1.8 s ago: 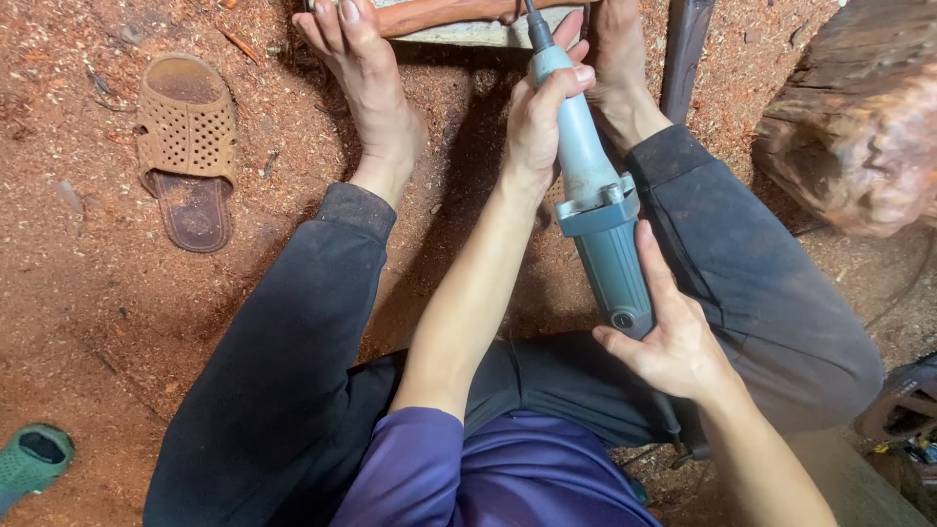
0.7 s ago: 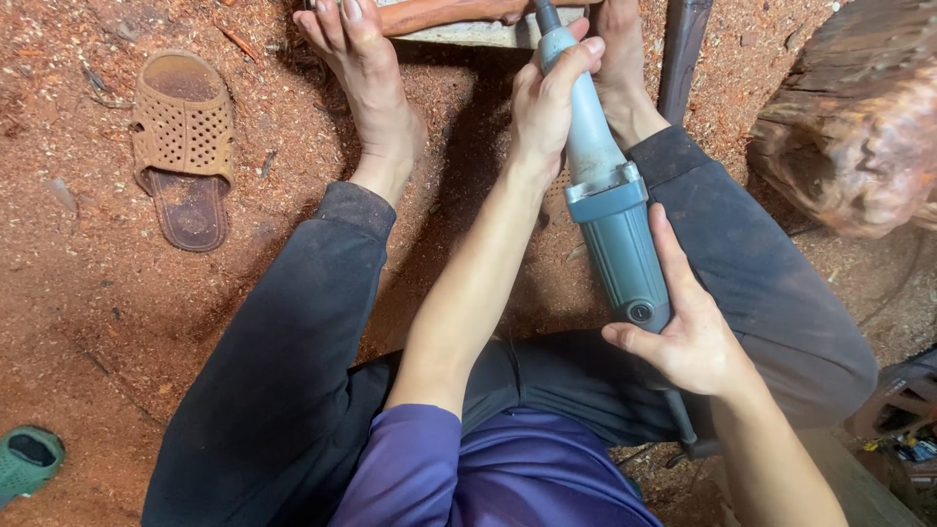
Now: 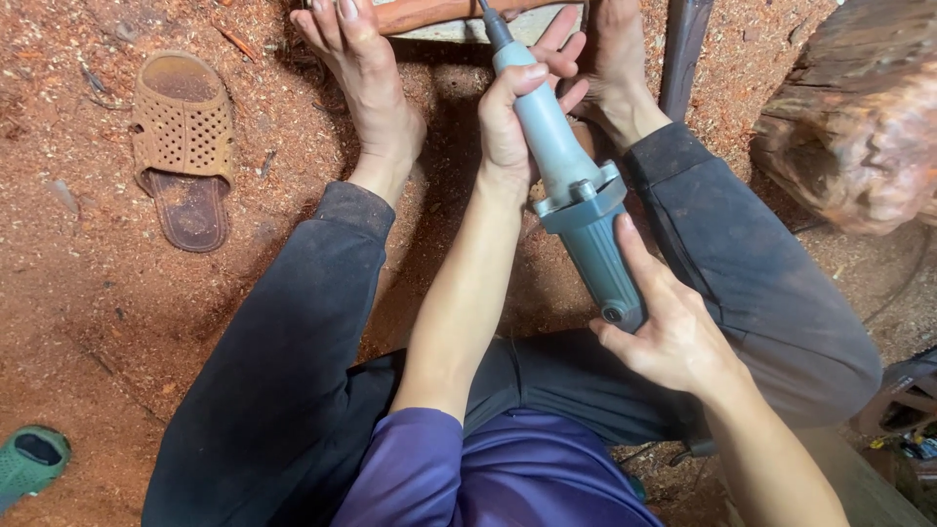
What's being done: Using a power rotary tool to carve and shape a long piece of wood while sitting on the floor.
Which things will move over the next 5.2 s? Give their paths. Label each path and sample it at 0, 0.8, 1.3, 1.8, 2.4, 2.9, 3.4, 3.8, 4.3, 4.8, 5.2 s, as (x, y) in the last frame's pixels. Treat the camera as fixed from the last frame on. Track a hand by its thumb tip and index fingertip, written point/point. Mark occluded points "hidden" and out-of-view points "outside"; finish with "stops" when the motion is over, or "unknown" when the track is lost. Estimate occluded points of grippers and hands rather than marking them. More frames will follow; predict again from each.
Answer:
blue-grey rotary grinder tool: (577, 193) (594, 200) (598, 193) (596, 194) (605, 190) (600, 199) (560, 237) (501, 212) (518, 212) (501, 210) (544, 215)
left hand: (538, 77)/(567, 77) (582, 75)/(586, 19) (589, 66)/(588, 24) (589, 67)/(584, 17) (595, 59)/(587, 25) (592, 72)/(577, 20) (368, 24)/outside (385, 19)/outside (382, 22)/outside (385, 23)/outside (368, 36)/outside
right hand: (607, 335)/(627, 221) (606, 339)/(642, 222) (608, 338)/(648, 213) (608, 341)/(645, 217) (615, 343)/(656, 212) (611, 349)/(650, 220) (562, 300)/(577, 188) (505, 239)/(507, 166) (518, 233)/(527, 163) (502, 238)/(510, 163) (547, 248)/(555, 169)

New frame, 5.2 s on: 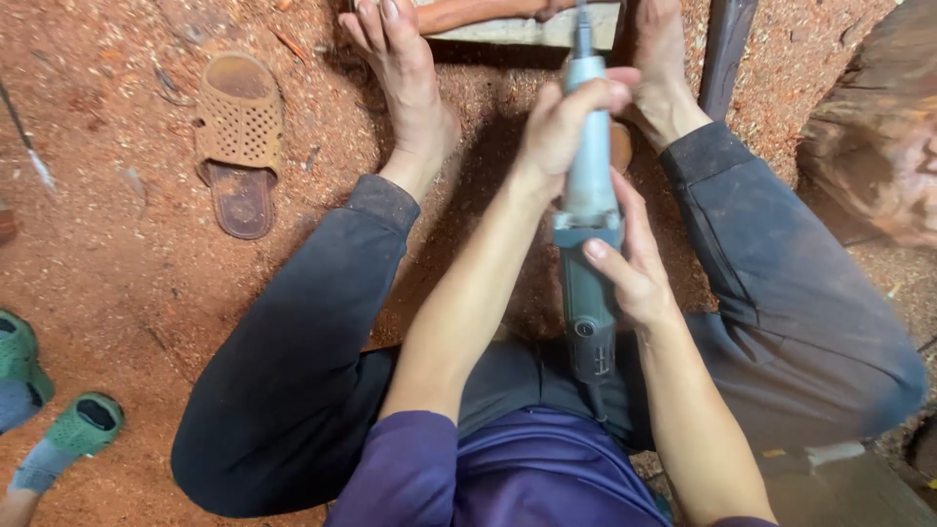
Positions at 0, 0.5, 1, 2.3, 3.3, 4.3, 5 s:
blue-grey rotary grinder tool: (587, 220) (580, 244) (541, 230) (779, 302) (725, 386) (619, 303) (578, 246)
long reddish wooden stick: (520, 6) (520, 6) (520, 6) outside (484, 83) (481, 81) (484, 46)
left hand: (424, 43)/outside (590, 164)/(566, 179) (528, 153)/(526, 164) (458, 27)/(436, 28) (459, 34)/(445, 11) (413, 120)/(406, 104) (400, 106)/(395, 72)
right hand: (588, 252)/(601, 174) (584, 282)/(581, 201) (532, 258)/(542, 183) (790, 385)/(712, 281) (734, 461)/(669, 367) (642, 346)/(608, 274) (602, 295)/(570, 212)

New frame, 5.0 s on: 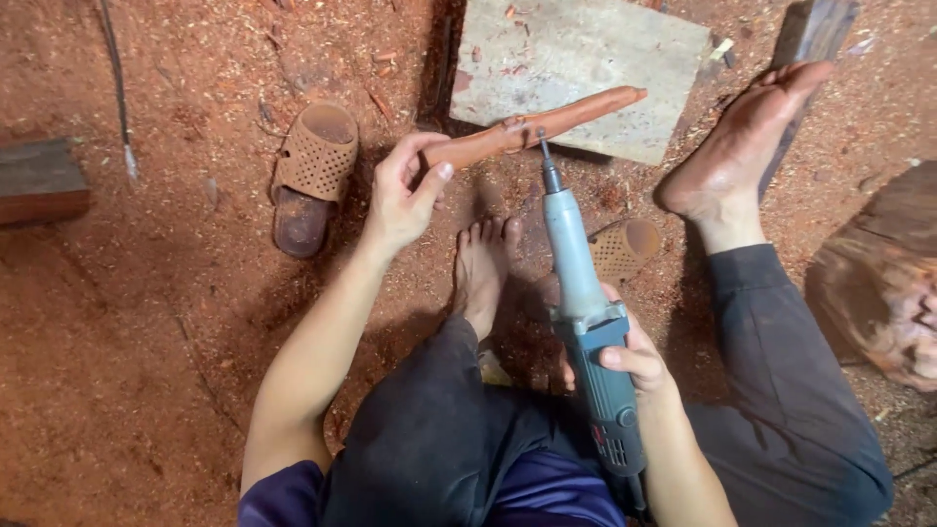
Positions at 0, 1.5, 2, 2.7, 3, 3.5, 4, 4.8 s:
blue-grey rotary grinder tool: (589, 315) (684, 410) (801, 341) (646, 292) (647, 298) (648, 304) (644, 305) (637, 304)
long reddish wooden stick: (530, 129) (528, 137) (564, 133) (586, 140) (591, 143) (585, 145) (579, 149) (566, 151)
left hand: (446, 164)/(448, 135) (454, 172)/(458, 149) (491, 176)/(496, 148) (509, 179)/(511, 153) (509, 184)/(511, 158) (513, 188)/(512, 160) stops
right hand: (605, 363)/(585, 283) (638, 321)/(823, 240) (773, 265)/(838, 210) (606, 250)/(620, 199) (627, 256)/(630, 199) (625, 256)/(626, 202) (623, 253)/(625, 203) (615, 252)/(616, 203)

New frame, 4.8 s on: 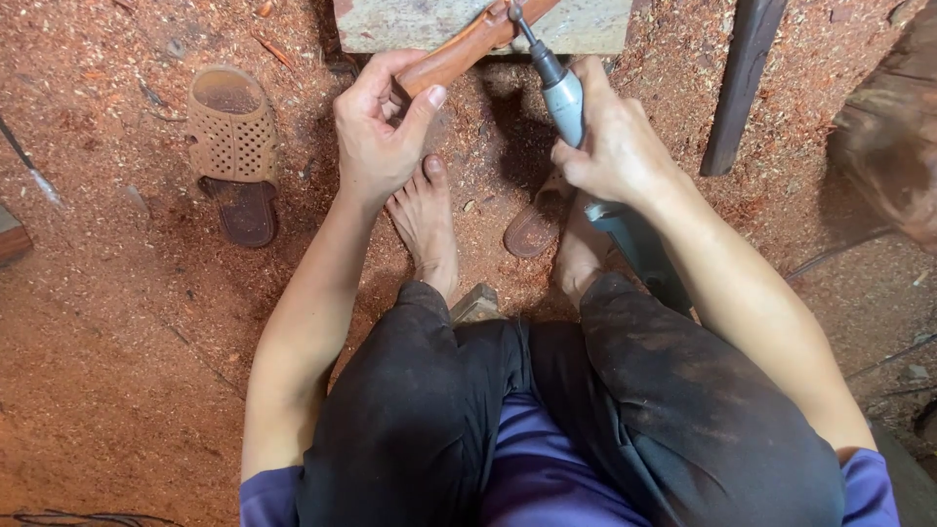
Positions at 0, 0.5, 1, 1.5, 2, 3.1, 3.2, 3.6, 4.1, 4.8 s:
blue-grey rotary grinder tool: (608, 202) (612, 202) (619, 201) (600, 215) (602, 214) (608, 221) (611, 220) (610, 225) (613, 213) (579, 205)
long reddish wooden stick: (495, 25) (500, 30) (502, 28) (506, 43) (509, 44) (510, 50) (511, 49) (508, 53) (485, 41) (462, 38)
left hand: (437, 93)/(427, 54) (442, 99)/(435, 63) (443, 101)/(434, 69) (459, 115)/(436, 72) (463, 116)/(443, 77) (467, 118)/(440, 76) (464, 118)/(441, 77) (462, 122)/(439, 83) (427, 124)/(415, 92) (401, 110)/(391, 78)
right hand: (579, 145)/(572, 83) (582, 139)/(577, 74) (593, 143)/(592, 67) (569, 159)/(569, 104) (573, 158)/(574, 101) (575, 160)/(573, 110) (580, 162)/(579, 106) (574, 163)/(571, 116) (583, 170)/(593, 117) (538, 142)/(543, 106)

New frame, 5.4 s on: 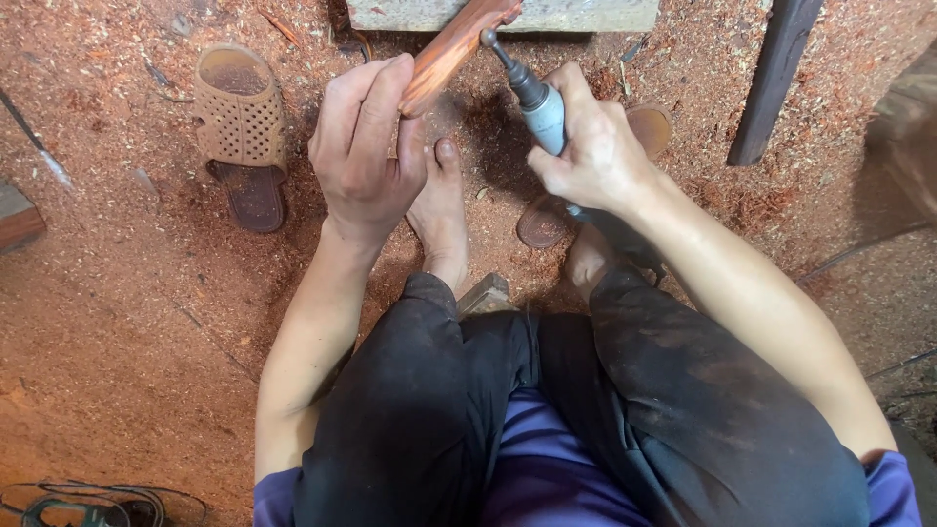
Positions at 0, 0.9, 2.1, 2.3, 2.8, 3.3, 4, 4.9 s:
blue-grey rotary grinder tool: (593, 198) (611, 199) stops
long reddish wooden stick: (480, 18) (484, 18) (498, 11) stops
left hand: (411, 101)/(407, 60) (405, 97)/(415, 67) (429, 112)/(420, 69) (424, 108)/(419, 67) (415, 109)/(428, 71) (406, 110)/(425, 70) (405, 111)/(416, 73) (428, 110)/(415, 67)
right hand: (549, 138)/(550, 99) (564, 127)/(577, 90) (580, 143)/(580, 95) (582, 140)/(580, 100) (592, 137)/(588, 86) (584, 142)/(584, 99) (590, 136)/(590, 90) (582, 135)/(582, 95)

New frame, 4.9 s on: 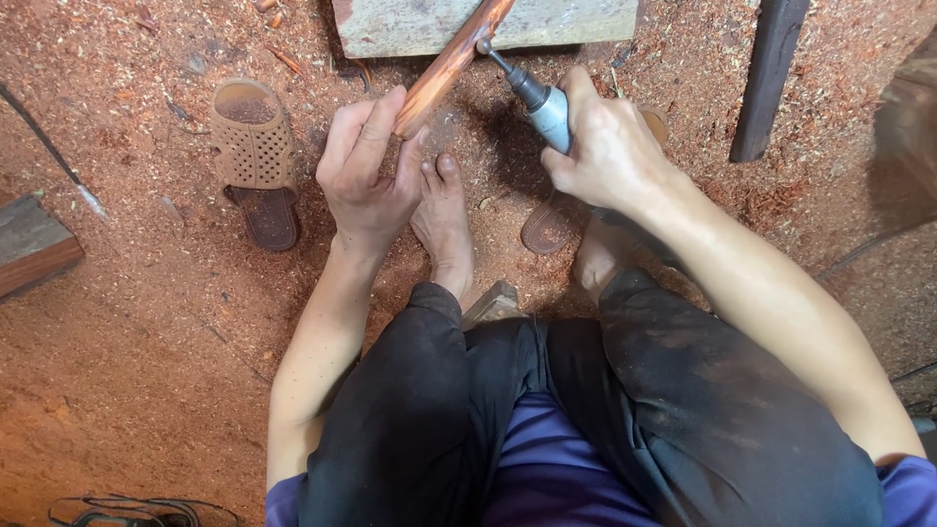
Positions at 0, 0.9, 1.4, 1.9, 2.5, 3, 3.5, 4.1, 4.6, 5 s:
blue-grey rotary grinder tool: (605, 198) (609, 191) (602, 194) (603, 192) (596, 198) (602, 194) (610, 193) (679, 195) (656, 184) (650, 192)
long reddish wooden stick: (474, 34) (476, 38) (473, 44) (476, 42) (473, 43) (470, 43) (473, 48) (548, 27) outside (567, 2)
left hand: (418, 127)/(399, 88) (427, 136)/(402, 96) (431, 142)/(406, 98) (431, 143)/(410, 101) (418, 144)/(409, 108) (412, 146)/(403, 109) (413, 148)/(401, 111) (469, 104)/(463, 89) (484, 77)/(497, 82) (484, 76)/(496, 84)
right hand: (573, 140)/(569, 102) (579, 132)/(573, 89) (575, 135)/(565, 92) (573, 134)/(564, 97) (563, 151)/(553, 114) (570, 146)/(560, 103) (582, 143)/(573, 106) (624, 145)/(651, 93) (597, 151)/(614, 100) (598, 155)/(611, 107)

